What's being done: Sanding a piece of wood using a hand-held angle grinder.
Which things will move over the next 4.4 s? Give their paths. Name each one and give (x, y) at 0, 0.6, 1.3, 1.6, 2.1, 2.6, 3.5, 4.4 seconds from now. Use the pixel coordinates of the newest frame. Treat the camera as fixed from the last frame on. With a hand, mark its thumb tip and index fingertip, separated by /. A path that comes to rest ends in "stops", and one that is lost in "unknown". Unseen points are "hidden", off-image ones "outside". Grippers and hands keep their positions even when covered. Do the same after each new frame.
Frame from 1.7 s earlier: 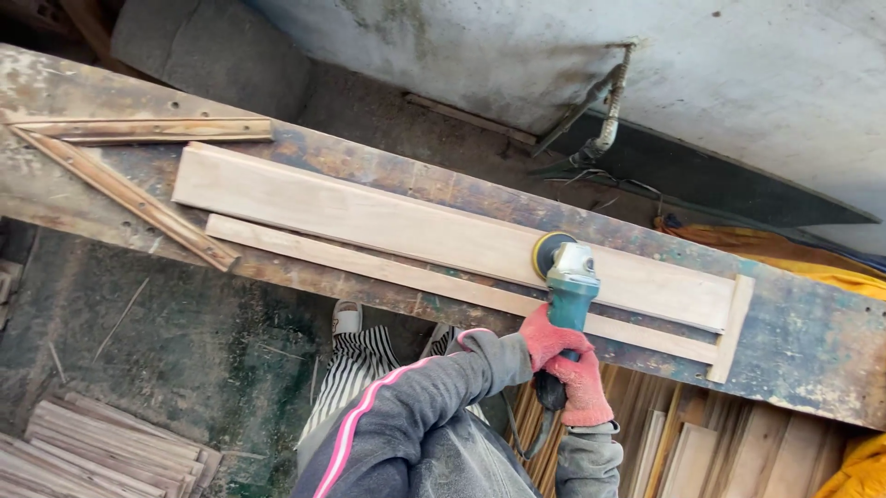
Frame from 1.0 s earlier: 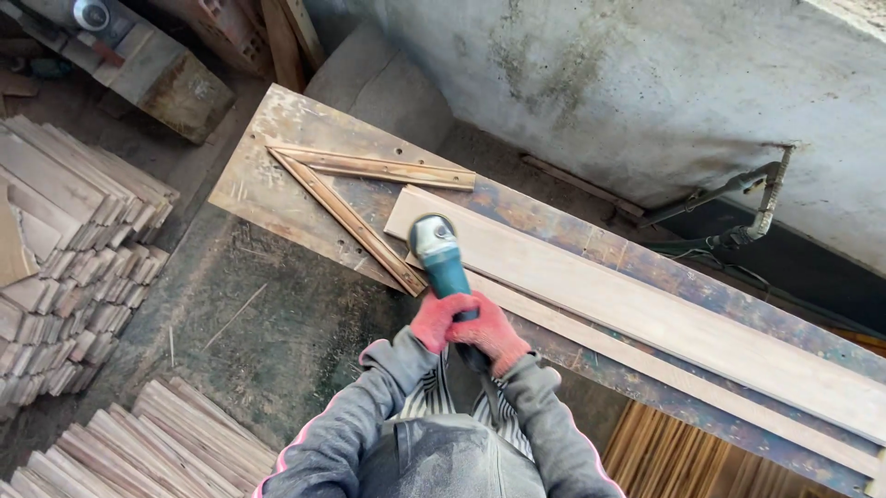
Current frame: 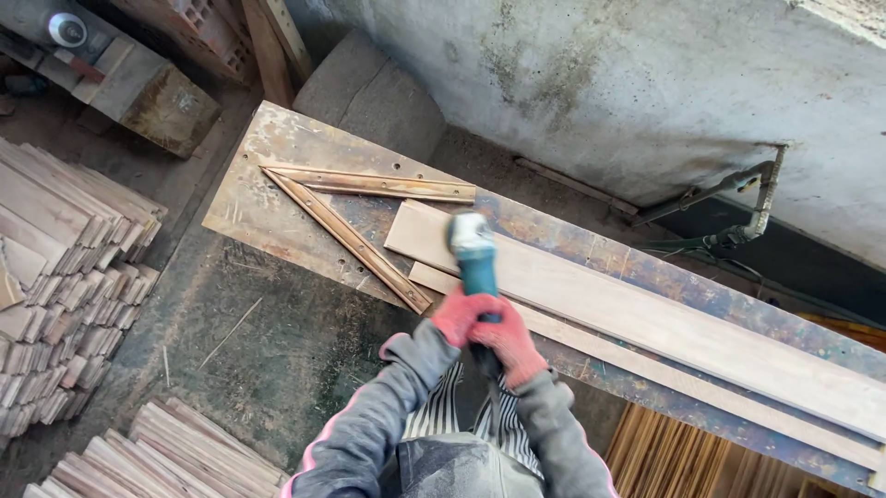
teal angle grinder: (476, 268) (429, 250) (444, 245) (477, 277) (485, 278) (478, 282) (433, 274) (434, 281)
left hand: (506, 310)/(495, 290) (465, 284)/(449, 268) (478, 284)/(463, 268) (510, 318)/(493, 298) (514, 322)/(502, 303) (510, 325)/(494, 306) (470, 312)/(454, 298) (471, 321)/(458, 309)
right hand: (457, 342)/(469, 316) (421, 320)/(434, 295) (432, 320)/(447, 292) (455, 354)/(466, 330) (474, 352)/(483, 326) (457, 353)/(476, 328) (424, 347)/(440, 315) (421, 360)/(435, 334)

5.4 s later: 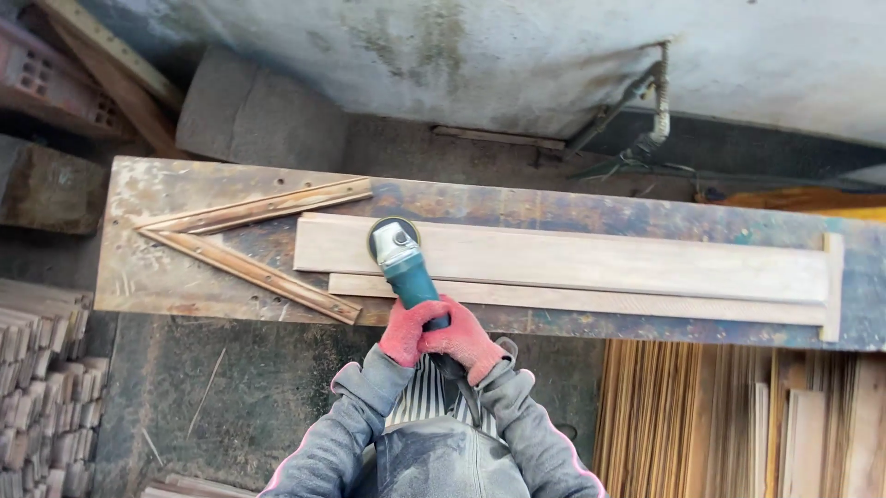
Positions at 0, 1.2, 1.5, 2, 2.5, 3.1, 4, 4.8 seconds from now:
teal angle grinder: (408, 274) (455, 283) (608, 305) (517, 301) (641, 324) (685, 331) (610, 328) (641, 328)
wide pale wooden plank: (561, 260) (561, 260) (561, 260) (561, 260) (561, 260) (544, 252) (538, 246) (538, 246)
left hand: (449, 305)/(435, 293) (487, 314)/(476, 303) (635, 355)/(608, 326) (559, 339)/(535, 321) (672, 375)/(655, 350) (501, 233)/(500, 223) (399, 252)/(388, 220) (392, 253)/(383, 221)
right hand: (412, 351)/(424, 312) (459, 356)/(468, 315) (579, 372)/(601, 352) (515, 374)/(529, 339) (625, 396)/(630, 366) (654, 394)/(657, 371) (580, 381)/(592, 357) (611, 384)/(621, 359)

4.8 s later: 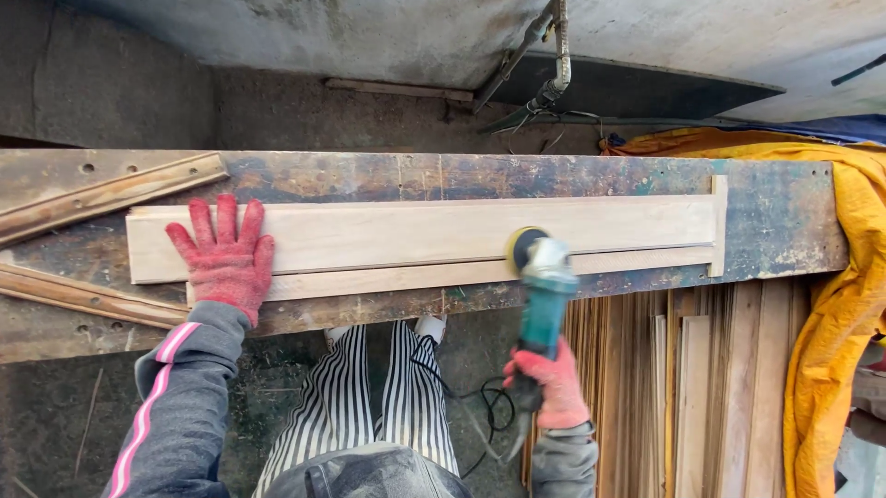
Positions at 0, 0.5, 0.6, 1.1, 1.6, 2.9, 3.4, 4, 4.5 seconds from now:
teal angle grinder: (544, 300) (482, 288) (424, 291) (552, 284) (428, 282) (468, 287) (504, 281) (560, 286) (416, 304)
right hand: (517, 361)/(527, 333) (462, 357)/(474, 325) (415, 368)/(427, 329) (524, 339)/(538, 320) (406, 351)/(429, 322) (450, 356)/(462, 323) (472, 342)/(496, 321) (527, 340)/(540, 320) (409, 380)/(419, 336)

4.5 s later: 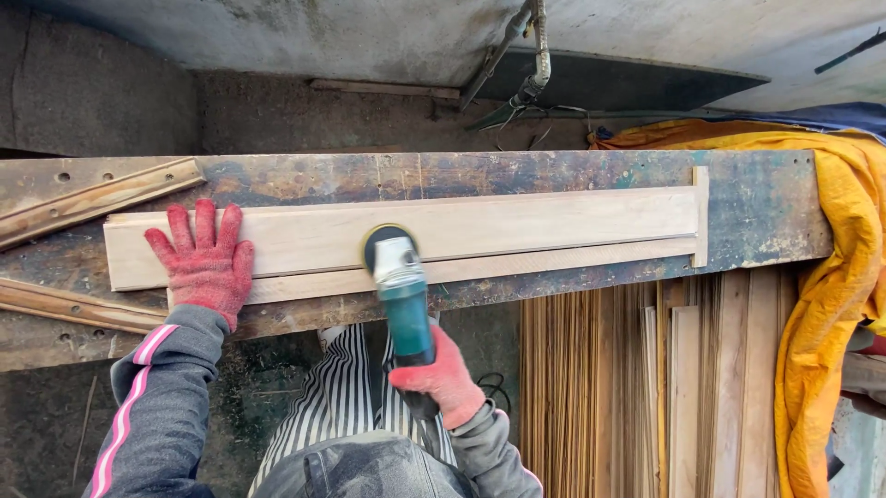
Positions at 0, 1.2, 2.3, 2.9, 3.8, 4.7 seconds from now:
teal angle grinder: (404, 303) (370, 284) (397, 299) (592, 283) (440, 283) (472, 277)
left hand: (249, 249)/(230, 210) (248, 253)/(233, 209) (240, 253)/(223, 210) (240, 251)/(227, 205) (238, 252)/(234, 210) (218, 260)/(213, 214)
right hand: (396, 379)/(408, 335) (352, 358)/(377, 324) (380, 375)/(398, 338) (557, 324)/(576, 316) (419, 352)/(431, 317) (440, 338)/(459, 314)

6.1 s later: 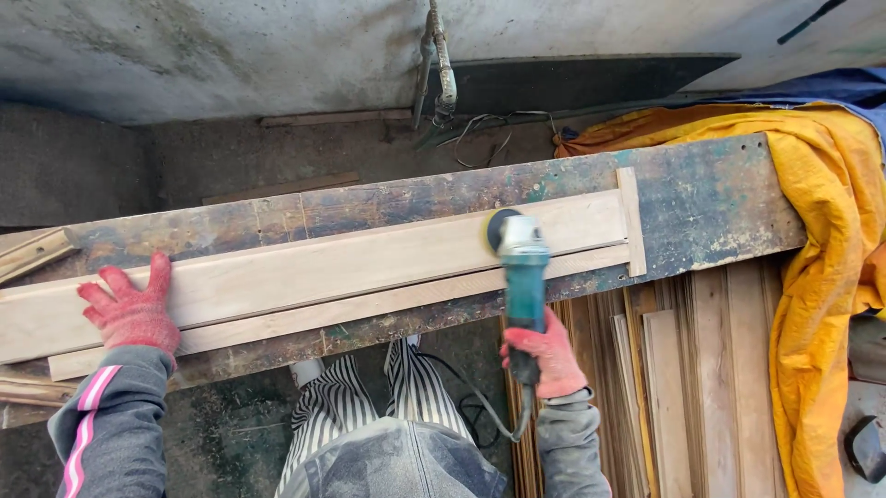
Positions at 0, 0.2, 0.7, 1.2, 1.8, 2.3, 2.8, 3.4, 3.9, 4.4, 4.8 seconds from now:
teal angle grinder: (523, 277) (585, 263) (498, 279) (569, 276) (448, 302) (240, 333) (169, 349) (270, 313) (106, 337) (135, 329) (232, 310)
left hand: (149, 336)/(160, 258) (147, 343)/(157, 260) (146, 338)/(150, 258) (150, 344)/(155, 264) (172, 318)/(177, 251) (170, 357)/(170, 322) (230, 368)/(227, 352) (301, 356)/(299, 335) (187, 353)/(184, 337) (206, 342)/(203, 328) (290, 338)/(282, 317)
right hand: (510, 337)/(519, 304) (561, 314)/(569, 294) (483, 344)/(492, 312) (543, 334)/(552, 310) (429, 371)/(445, 345) (217, 411)/(250, 378) (158, 442)/(186, 387) (269, 398)/(282, 366) (79, 445)/(102, 390) (123, 420)/(146, 375) (208, 405)/(237, 359)

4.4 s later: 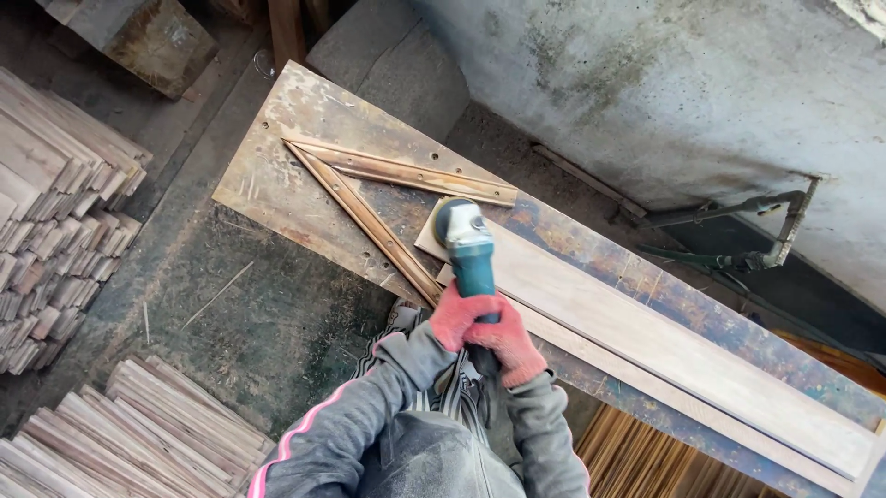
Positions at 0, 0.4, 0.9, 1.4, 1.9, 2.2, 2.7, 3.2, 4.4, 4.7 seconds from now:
teal angle grinder: (471, 260) (552, 296) (690, 387) (595, 332) (448, 267) (509, 299) (664, 392) (581, 337) (460, 295) (436, 283)
left hand: (508, 304)/(488, 285) (576, 346)/(555, 319) (700, 441)/(684, 415) (608, 385)/(598, 362) (482, 312)/(466, 292) (535, 351)/(516, 325) (677, 448)/(655, 415) (597, 391)/(581, 361) (493, 340)/(476, 316) (474, 329)/(460, 310)
right hand: (454, 331)/(471, 304) (524, 364)/(544, 338) (652, 440)/(658, 418) (569, 402)/(575, 375) (428, 344)/(448, 309) (485, 376)/(505, 342) (630, 451)/(636, 428) (552, 406)/(564, 383) (429, 369)/(453, 344) (421, 363)/(441, 330)

